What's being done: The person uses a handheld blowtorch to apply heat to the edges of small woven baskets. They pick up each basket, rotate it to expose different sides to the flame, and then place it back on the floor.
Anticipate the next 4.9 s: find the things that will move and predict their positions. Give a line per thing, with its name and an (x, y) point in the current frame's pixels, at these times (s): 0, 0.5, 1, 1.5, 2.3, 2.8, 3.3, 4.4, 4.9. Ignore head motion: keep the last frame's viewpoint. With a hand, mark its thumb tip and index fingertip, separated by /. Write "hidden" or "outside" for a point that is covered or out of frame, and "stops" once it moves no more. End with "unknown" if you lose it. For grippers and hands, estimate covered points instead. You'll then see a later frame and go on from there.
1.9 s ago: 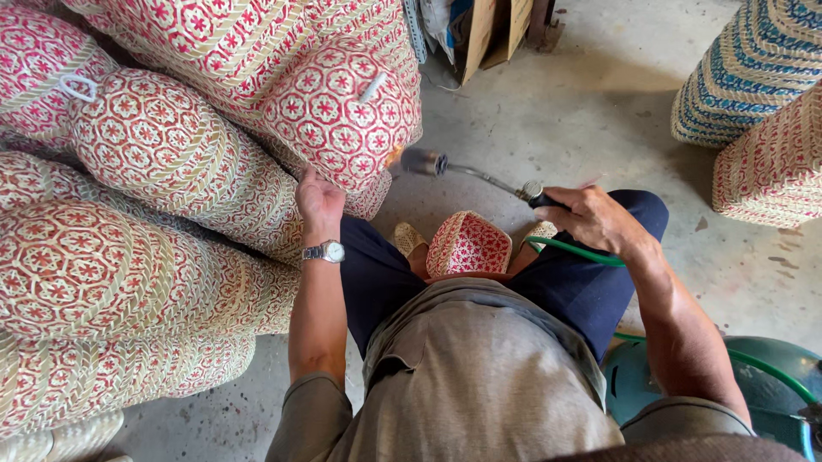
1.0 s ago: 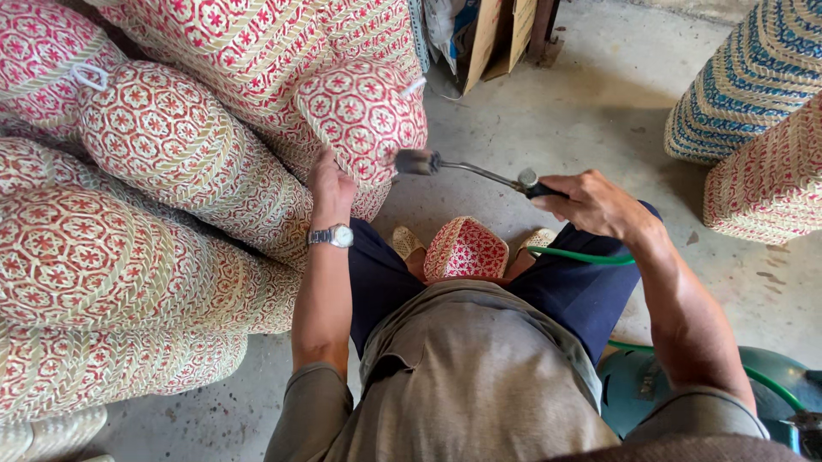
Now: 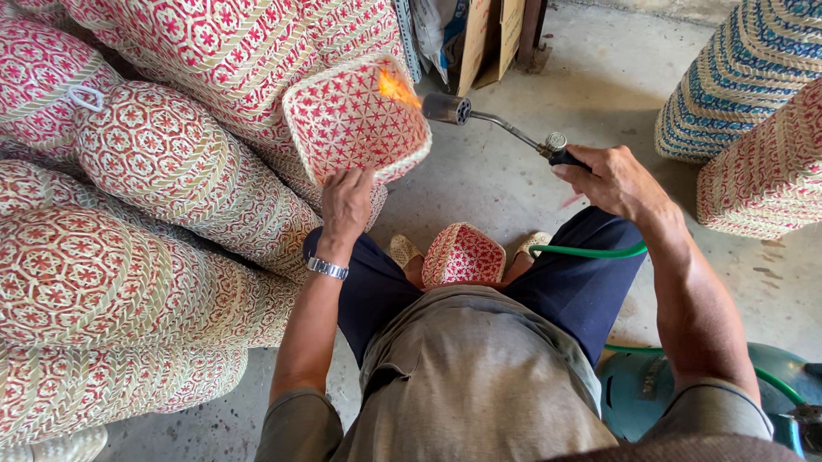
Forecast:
gas blowtorch with green hose: (514, 132) (471, 111) (516, 96) (531, 108) (439, 185) (422, 199) (445, 161) (422, 169) (449, 180)
small red-patterned woven basket: (356, 122) (408, 135) (419, 136) (464, 214) (407, 167) (358, 137) (347, 135) (400, 146) (410, 145)
left hand: (367, 179)/(370, 169) (410, 200)/(414, 189) (445, 210)/(444, 195) (418, 209)/(382, 179) (378, 213)/(379, 203) (344, 194)/(335, 184) (343, 193)/(327, 190) (382, 196)/(378, 193) (382, 190)/(385, 195)
right hand: (557, 170)/(568, 169) (508, 149)/(522, 143) (496, 159)/(515, 172) (520, 174)/(542, 182) (475, 214)/(483, 206) (463, 224)/(471, 212) (475, 206)/(490, 197) (466, 207)/(473, 195) (486, 217)/(494, 209)

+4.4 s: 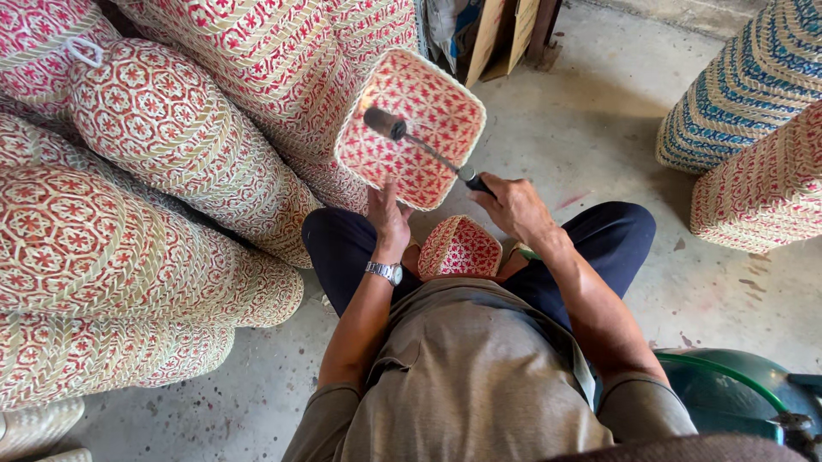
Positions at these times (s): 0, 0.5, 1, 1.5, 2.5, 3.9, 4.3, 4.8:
gas blowtorch with green hose: (433, 153) (459, 166) (526, 148) (528, 174) (516, 126) (503, 144) (511, 157) (498, 171)
small red-patterned woven basket: (410, 130) (420, 129) (387, 128) (374, 125) (408, 130) (411, 151) (371, 120) (389, 122)
left hand: (388, 179)/(383, 176) (388, 173)/(390, 178) (349, 160)/(355, 161) (333, 155)/(342, 166) (378, 173)/(368, 155) (371, 185)/(364, 171) (354, 173)/(340, 165) (380, 175)/(367, 170)
right hand: (474, 195)/(481, 183) (494, 206)/(502, 199) (551, 192)/(557, 215) (560, 214)/(569, 238) (528, 182)/(536, 194) (533, 189)/(546, 167) (538, 204)/(551, 183) (533, 203)/(543, 194)

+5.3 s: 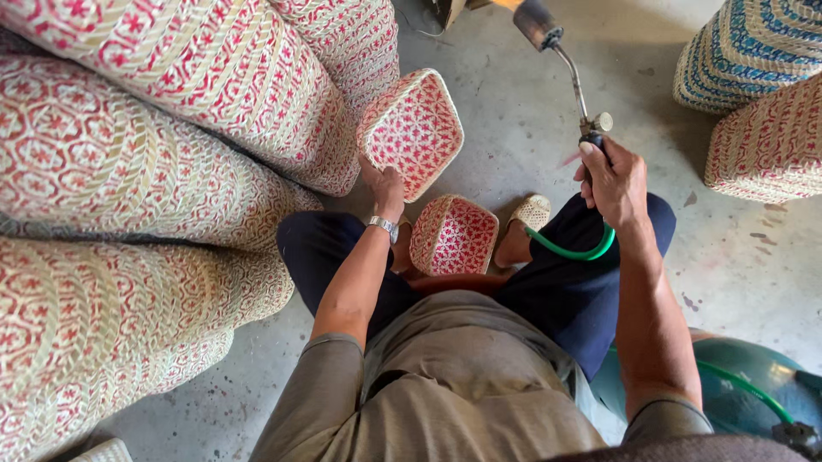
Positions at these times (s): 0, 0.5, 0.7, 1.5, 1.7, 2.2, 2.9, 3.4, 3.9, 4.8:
gas blowtorch with green hose: (577, 87) (599, 40) (601, 26) outside outside outside (666, 32) (565, 102) (479, 105) (488, 117)
small red-patterned woven basket: (411, 133) (423, 128) (423, 130) (420, 116) (418, 64) (434, 122) stops
small red-patterned woven basket: (456, 237) (456, 237) (456, 237) (456, 237) (456, 237) (448, 230) (443, 189) (393, 133) (404, 182) (411, 187)
small red-patterned woven basket: hidden hidden hidden hidden hidden hidden hidden (437, 134) (436, 191) (441, 223)
left hand: (388, 164)/(363, 147) (421, 196)/(399, 187) (429, 178)/(407, 169) (419, 139)/(402, 162) (430, 103)/(415, 115) (478, 226)/(467, 196) (459, 204)/(455, 201) (367, 112)/(376, 140) (416, 150)/(426, 173) (431, 169)/(431, 173)
right hand: (586, 145)/(580, 164) (598, 92)/(588, 113) (596, 79)/(587, 97) (651, 57)/(641, 67) (638, 61)/(629, 71) (630, 66)/(623, 73) (626, 97)/(623, 115) (588, 154)/(583, 178) (449, 182)/(491, 174) (461, 186)/(504, 181)

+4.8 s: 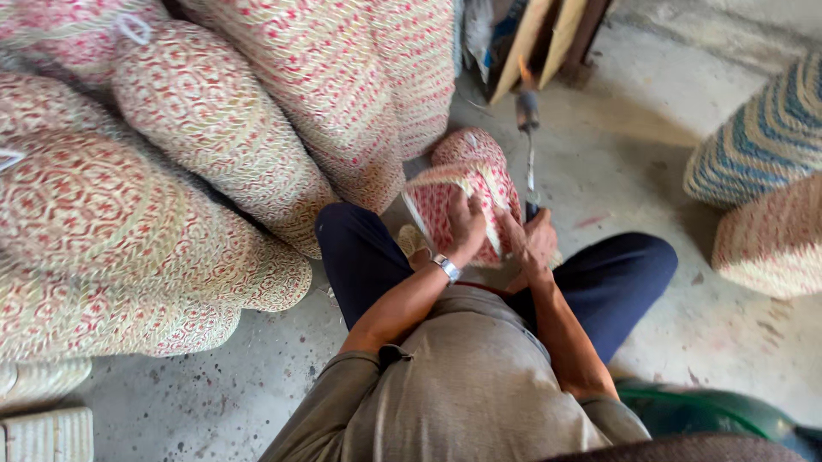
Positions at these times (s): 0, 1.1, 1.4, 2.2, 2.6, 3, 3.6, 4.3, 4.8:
gas blowtorch with green hose: (530, 160) (510, 169) (499, 158) (551, 168) (613, 150) (550, 163) (558, 159) (532, 193) (551, 169)
small red-patterned woven basket: (452, 212) (436, 205) (451, 207) (457, 213) (447, 177) (394, 122) (366, 121) (377, 97) (390, 125)
small red-patterned woven basket: (498, 205) (499, 188) (497, 190) (512, 194) (498, 233) stops
left hand: (477, 193)/(476, 197) (481, 200)/(474, 188) (478, 208)/(471, 193) (457, 215)/(460, 209) (418, 177)/(420, 185) (318, 119)/(320, 142) (281, 131)/(304, 114) (301, 120)/(318, 105) (314, 121)/(314, 145)
right hand: (499, 212)/(536, 218) (486, 219)/(511, 219) (486, 221)/(519, 215) (539, 214)/(553, 216) (598, 195)/(585, 219) (593, 207)/(599, 232) (596, 204)/(608, 231) (579, 229)/(591, 244) (592, 210)/(607, 234)

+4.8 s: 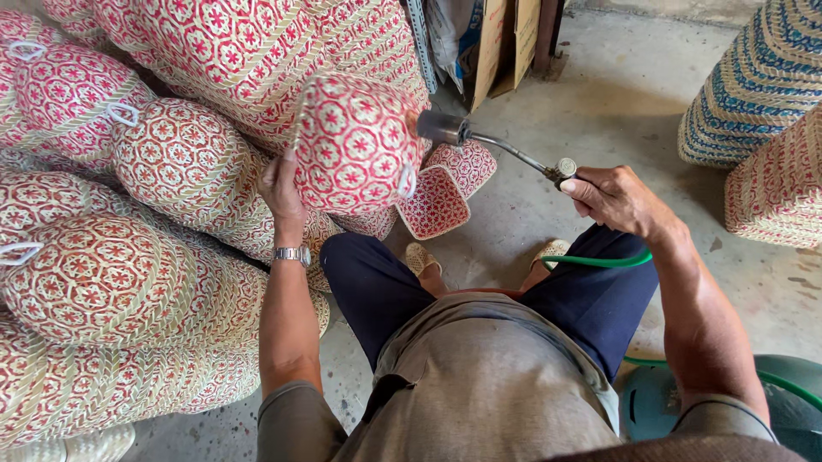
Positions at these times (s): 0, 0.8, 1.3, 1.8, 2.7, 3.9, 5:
gas blowtorch with green hose: (516, 153) (507, 140) (487, 169) (494, 166) (535, 123) (530, 114) (535, 83)
small red-patterned woven basket: (356, 142) (377, 140) (369, 121) (357, 122) (363, 125) (348, 101) (439, 125)
left hand: (288, 154)/(292, 176) (332, 148)/(337, 171) (344, 154)/(352, 146) (322, 157)/(333, 145) (300, 164)/(308, 158) (382, 165)/(378, 157) (465, 211)/(465, 191)
right hand: (562, 183)/(583, 203) (551, 174)/(571, 186) (537, 196)/(555, 194) (543, 196)/(564, 199) (576, 159)/(594, 185) (569, 158)/(589, 165) (505, 148)/(531, 154)

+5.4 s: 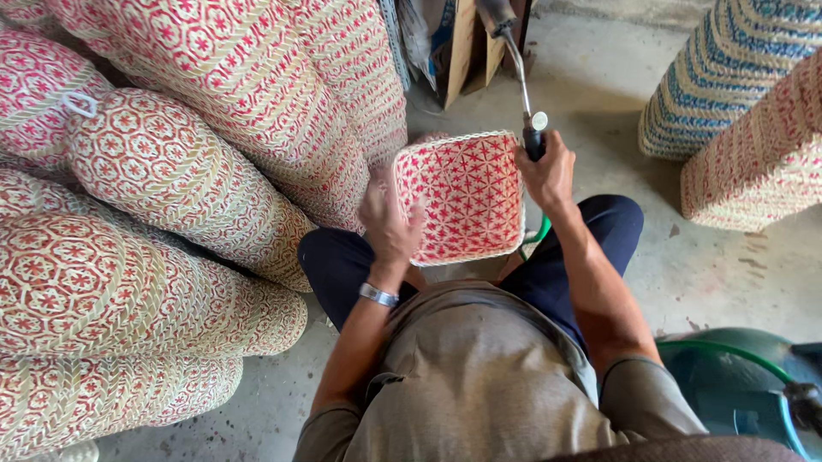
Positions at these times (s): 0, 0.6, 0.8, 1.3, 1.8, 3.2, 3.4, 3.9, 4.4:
gas blowtorch with green hose: (524, 87) (451, 153) (440, 164) (436, 192) (435, 162) (503, 162) (491, 148) (514, 120) (535, 128)
small red-patterned woven basket: (459, 199) (425, 173) (411, 160) (363, 130) (359, 136) (376, 127) (391, 142) (397, 177) (439, 167)
left hand: (431, 199)/(397, 170) (385, 215)/(384, 204) (380, 210)/(383, 201) (352, 193)/(347, 186) (355, 200)/(336, 191) (346, 178)/(344, 174) (345, 175)/(342, 163) (343, 166)/(343, 186) (386, 163)/(385, 141)
right hand: (517, 147)/(536, 146) (490, 192)/(494, 176) (470, 208)/(476, 191) (474, 222)/(476, 202) (466, 209)/(473, 187) (523, 210)/(528, 210) (514, 198)/(518, 197) (517, 178)/(530, 193) (525, 173)/(523, 185)

